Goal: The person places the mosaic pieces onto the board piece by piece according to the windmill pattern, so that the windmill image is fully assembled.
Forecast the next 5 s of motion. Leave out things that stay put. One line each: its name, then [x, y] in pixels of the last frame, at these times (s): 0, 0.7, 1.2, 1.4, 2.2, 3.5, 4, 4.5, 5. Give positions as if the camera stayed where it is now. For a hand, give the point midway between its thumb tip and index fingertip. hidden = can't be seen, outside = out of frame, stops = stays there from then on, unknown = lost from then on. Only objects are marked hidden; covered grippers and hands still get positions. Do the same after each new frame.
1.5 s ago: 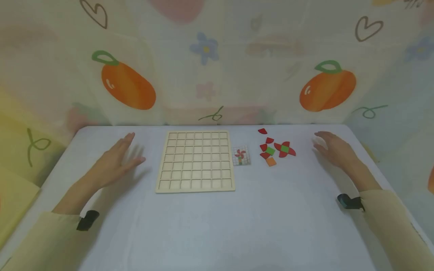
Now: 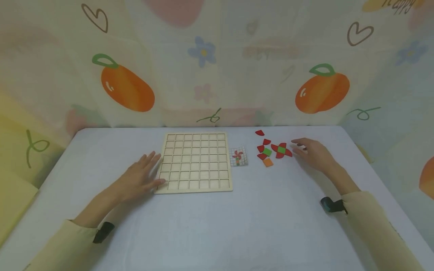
red quarter-circle mosaic piece: [289, 154] [289, 152] [289, 150] [289, 150] [293, 147] [274, 138] [267, 138] [258, 138] [244, 138]
left hand: [159, 167] [163, 173] [165, 175] unknown
right hand: [288, 147] [283, 152] [283, 151] [283, 151] [283, 148] [268, 137] [263, 135] [253, 137] [240, 136]

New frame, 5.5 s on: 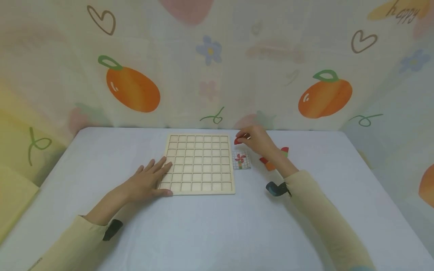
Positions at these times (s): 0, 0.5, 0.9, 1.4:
red quarter-circle mosaic piece: [237, 142] [219, 142] [206, 144] [199, 145]
right hand: [233, 140] [215, 140] [201, 141] [195, 142]

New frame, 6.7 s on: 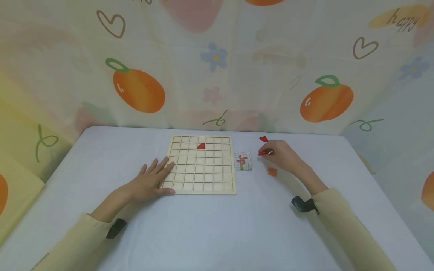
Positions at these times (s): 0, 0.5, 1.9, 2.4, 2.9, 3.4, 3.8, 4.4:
red quarter-circle mosaic piece: [261, 154] [255, 151] [229, 146] [224, 146] [216, 147] [205, 151] [201, 152] [201, 153]
right hand: [256, 156] [250, 151] [224, 148] [219, 148] [211, 148] [202, 150] [197, 150] [195, 150]

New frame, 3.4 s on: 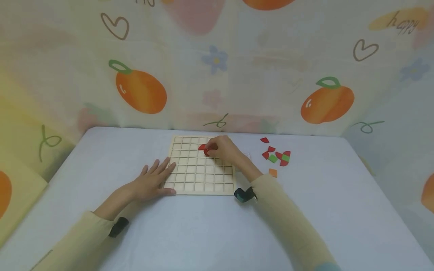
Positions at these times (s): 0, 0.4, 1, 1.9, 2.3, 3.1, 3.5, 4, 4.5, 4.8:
right hand: [203, 151] [198, 150] [197, 151] [200, 150] [206, 147] [226, 147] [242, 147] [256, 151] [259, 154] [258, 154]

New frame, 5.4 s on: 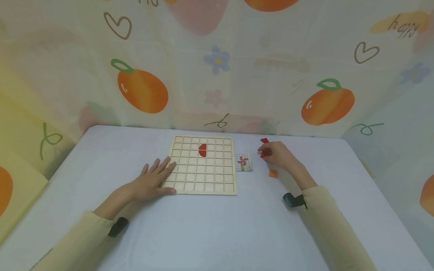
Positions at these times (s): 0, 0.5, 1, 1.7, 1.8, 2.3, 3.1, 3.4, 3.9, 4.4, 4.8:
red quarter-circle mosaic piece: [264, 154] [261, 150] [252, 149] [239, 145] [237, 146] [224, 149] [210, 154] stops
right hand: [257, 155] [254, 151] [247, 150] [233, 146] [230, 146] [218, 148] [206, 152] [206, 152] [207, 154] [214, 152] [233, 149]

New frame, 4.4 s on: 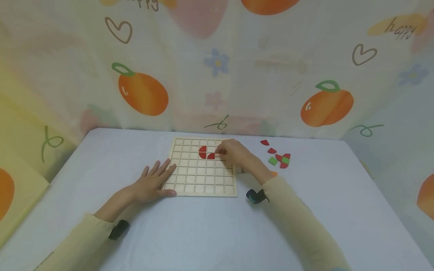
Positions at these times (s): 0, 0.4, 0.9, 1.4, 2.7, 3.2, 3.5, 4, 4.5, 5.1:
red quarter-circle mosaic piece: [272, 151] [272, 151] [272, 151] [271, 151] [268, 145] [267, 145] [265, 143] [258, 142] [250, 138] [234, 144]
right hand: [214, 154] [233, 151] [254, 150] [266, 151] [263, 150] [261, 148] [258, 144] [252, 141] [244, 139] [228, 143]

